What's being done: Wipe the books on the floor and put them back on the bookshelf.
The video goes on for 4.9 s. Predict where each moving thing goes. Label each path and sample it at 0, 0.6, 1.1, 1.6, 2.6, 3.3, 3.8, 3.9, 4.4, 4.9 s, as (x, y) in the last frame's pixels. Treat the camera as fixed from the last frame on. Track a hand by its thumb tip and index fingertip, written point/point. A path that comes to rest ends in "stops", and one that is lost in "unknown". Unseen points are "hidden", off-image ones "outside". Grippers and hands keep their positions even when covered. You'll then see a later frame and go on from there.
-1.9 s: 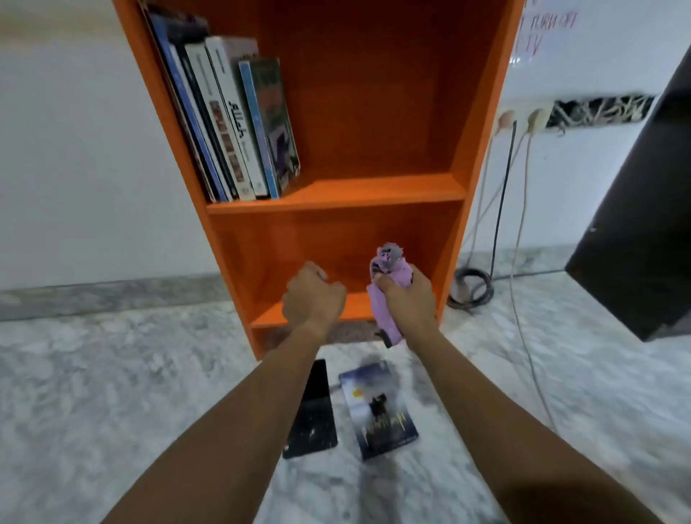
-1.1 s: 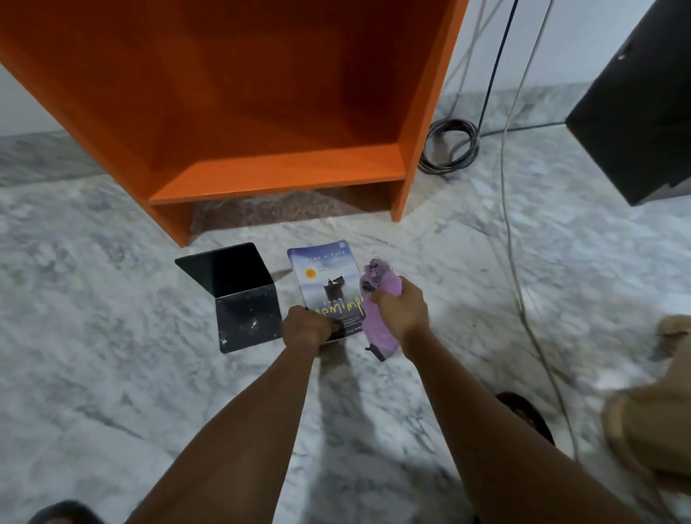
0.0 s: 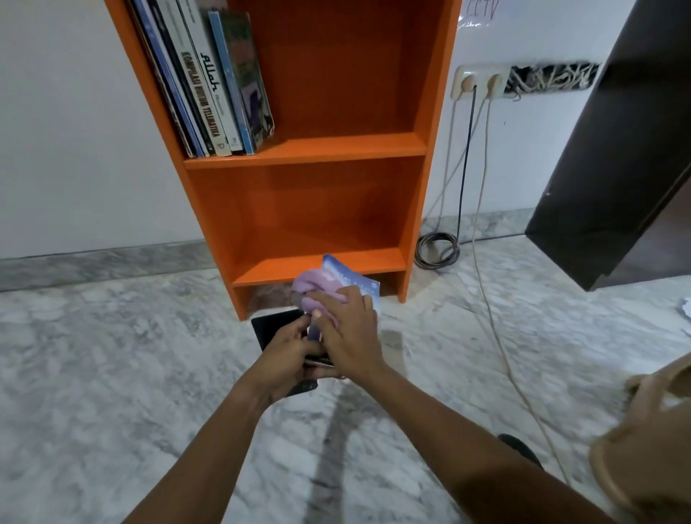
blue paperback book: (348, 303) (346, 296) (276, 293) (339, 347) (302, 344) (317, 327) (300, 297) (308, 284) (295, 277) (318, 312)
purple and gray rag: (317, 290) (395, 329) (313, 303) (336, 257) (293, 294) (351, 289) (374, 337) (370, 323) (326, 297) (336, 259)
left hand: (330, 350)/(342, 323) (326, 343)/(332, 305) (291, 267)/(319, 283) (300, 283)/(342, 285) (255, 271)/(304, 288) (258, 269)/(311, 276) (263, 270)/(288, 286) (284, 275)/(291, 285) (279, 275)/(318, 277) (304, 287)/(330, 282)
right hand: (319, 310)/(308, 293) (391, 291)/(365, 308) (311, 332)/(302, 305) (332, 250)/(321, 255) (290, 332)/(271, 315) (337, 271)/(324, 283) (353, 309)/(344, 296) (354, 289)/(345, 284) (307, 329)/(304, 304) (320, 279)/(316, 249)

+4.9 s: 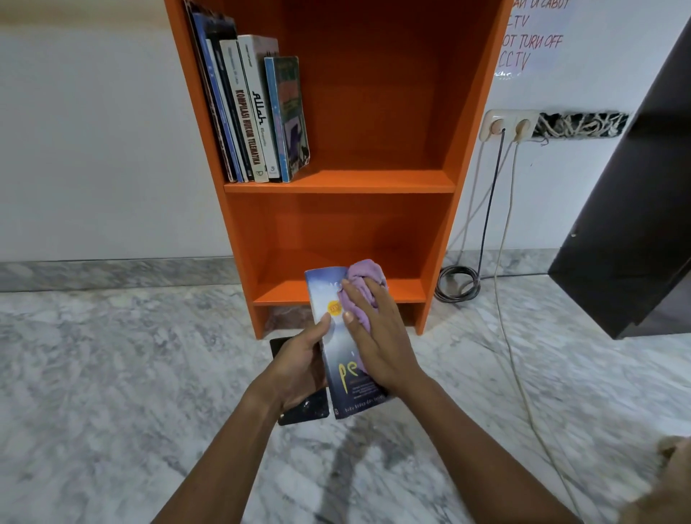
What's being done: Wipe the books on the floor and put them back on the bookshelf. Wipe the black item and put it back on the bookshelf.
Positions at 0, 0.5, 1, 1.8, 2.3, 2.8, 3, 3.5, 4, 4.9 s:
blue paperback book: (345, 342) (364, 351) (362, 355) (349, 306) (336, 212) (307, 99) (293, 97) (292, 112) (292, 118) (292, 118)
black metal bookend: (302, 389) (302, 389) (302, 389) (302, 389) (302, 389) (302, 389) (302, 389) (302, 389) (302, 389) (334, 310)
purple and gray rag: (364, 290) (390, 308) (375, 295) (400, 341) (403, 239) (363, 165) (347, 171) (331, 175) (329, 183) (387, 360)
left hand: (331, 315)/(357, 313) (340, 320)/(360, 325) (341, 320)/(358, 324) (321, 311)/(332, 307) (311, 240)/(317, 238) (298, 128)/(296, 129) (291, 138)/(290, 138) (292, 148)/(278, 150) (283, 189)/(277, 183) (298, 312)/(301, 306)
right hand: (347, 308)/(344, 279) (382, 281)/(368, 281) (346, 288)/(338, 267) (379, 313)/(378, 305) (369, 209)/(395, 224) (363, 153)/(364, 133) (347, 161)/(359, 136) (332, 166)/(340, 146) (328, 175)/(333, 150) (370, 324)/(378, 328)

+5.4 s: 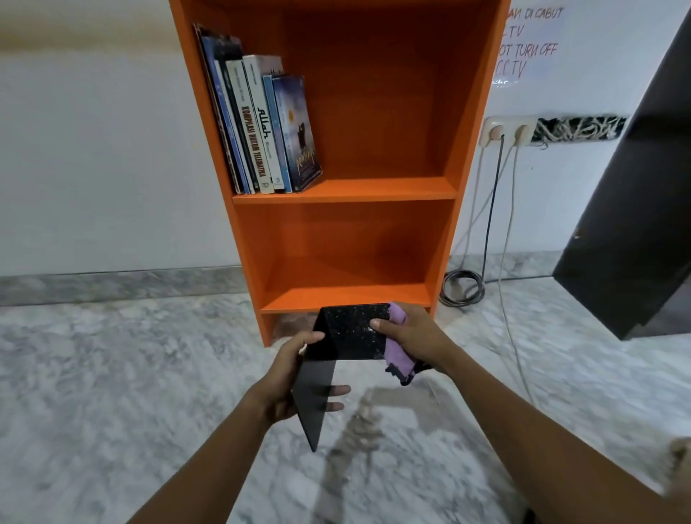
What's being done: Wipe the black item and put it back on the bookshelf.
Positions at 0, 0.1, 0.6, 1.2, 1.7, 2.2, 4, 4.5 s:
black metal bookend: (334, 351) (337, 350) (349, 354) (354, 353) (349, 356) (353, 339) (331, 308) (322, 313)
purple and gray rag: (399, 346) (404, 336) (366, 329) (372, 339) (389, 339) (383, 357) (351, 309) (393, 371)
left hand: (334, 339)/(350, 350) (335, 332)/(353, 350) (355, 317)/(367, 344) (342, 317)/(358, 351) (341, 321)/(371, 350) (336, 315)/(366, 341) (324, 289)/(344, 301) (318, 304)/(337, 314)
right hand: (368, 322)/(396, 336) (377, 313)/(396, 319) (364, 350)/(349, 334) (380, 337)/(377, 311) (403, 330)/(386, 312) (371, 376)/(359, 364) (363, 319)/(350, 293) (391, 343)/(377, 343)

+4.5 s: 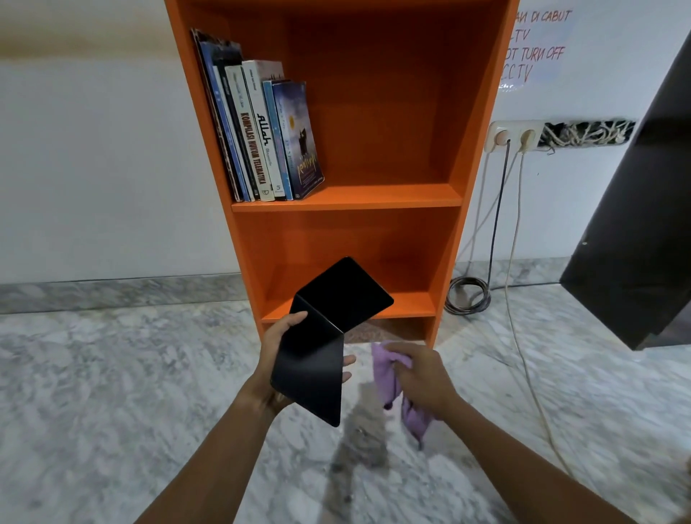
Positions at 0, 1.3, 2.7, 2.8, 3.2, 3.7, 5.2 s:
black metal bookend: (323, 332) (314, 319) (348, 355) (346, 355) (337, 349) (341, 369) (325, 359)
purple and gray rag: (397, 387) (356, 349) (399, 367) (400, 377) (385, 359) (357, 331) (367, 351)
left hand: (319, 317)/(339, 328) (311, 287)/(349, 305) (365, 358)/(382, 353) (368, 356)/(379, 352) (354, 310)/(379, 323) (364, 365)/(378, 329) (350, 328)/(368, 324)
right hand: (395, 358)/(381, 357) (355, 359)/(343, 321) (360, 310)/(346, 318) (365, 322)/(354, 330) (364, 311)/(354, 306) (323, 298)/(307, 280) (352, 320)/(330, 316)

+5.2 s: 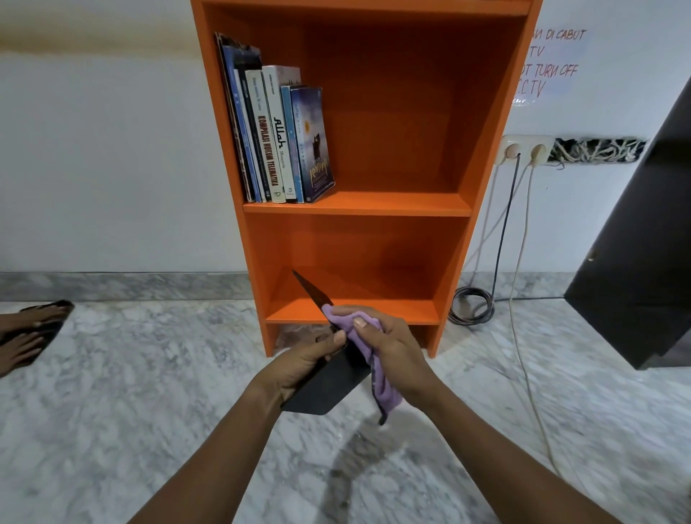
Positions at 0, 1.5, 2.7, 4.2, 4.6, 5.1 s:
blue paperback book: (312, 144) (312, 144) (312, 144) (308, 139) (304, 136) (300, 132)
black metal bookend: (330, 362) (355, 338) (356, 144) (349, 182) (347, 180) (308, 155)
purple and gray rag: (373, 357) (410, 385) (376, 209) (373, 217) (371, 216) (322, 219)
left hand: (357, 332)/(375, 329) (334, 340)/(347, 324) (325, 189)/(329, 147) (310, 164)/(245, 154) (307, 159)/(243, 153) (306, 158)/(243, 151)
right hand: (359, 324)/(337, 319) (387, 309)/(384, 348) (374, 142)/(368, 143) (359, 186)/(362, 142) (358, 184)/(356, 142) (315, 180)/(312, 177)

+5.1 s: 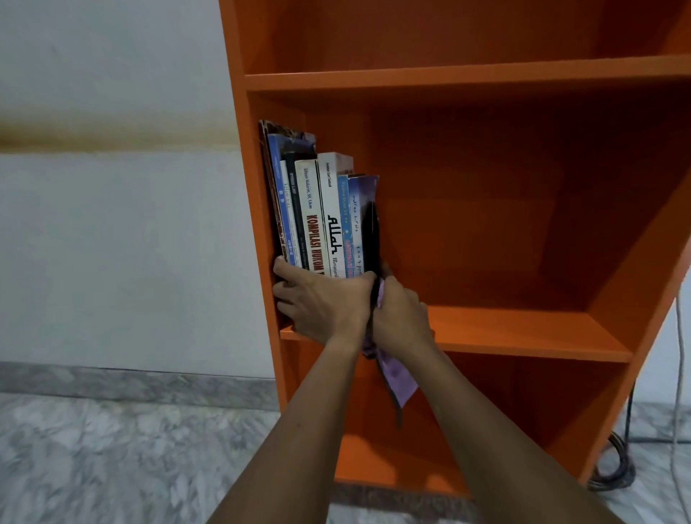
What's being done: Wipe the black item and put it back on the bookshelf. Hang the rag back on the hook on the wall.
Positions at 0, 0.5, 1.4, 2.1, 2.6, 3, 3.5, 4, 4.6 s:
black metal bookend: (371, 265) (371, 266) (358, 259) (358, 259) (358, 259) hidden hidden hidden hidden
purple and gray rag: (390, 357) (397, 352) (380, 358) (265, 245) outside hidden hidden outside outside
left hand: (369, 270)/(285, 262) (368, 277)/(283, 262) (338, 329)/(339, 311) (169, 159)/(177, 138) outside unknown
right hand: (379, 298)/(375, 295) (364, 324)/(371, 311) (355, 321)/(384, 276) (260, 222)/(253, 218) outside unknown

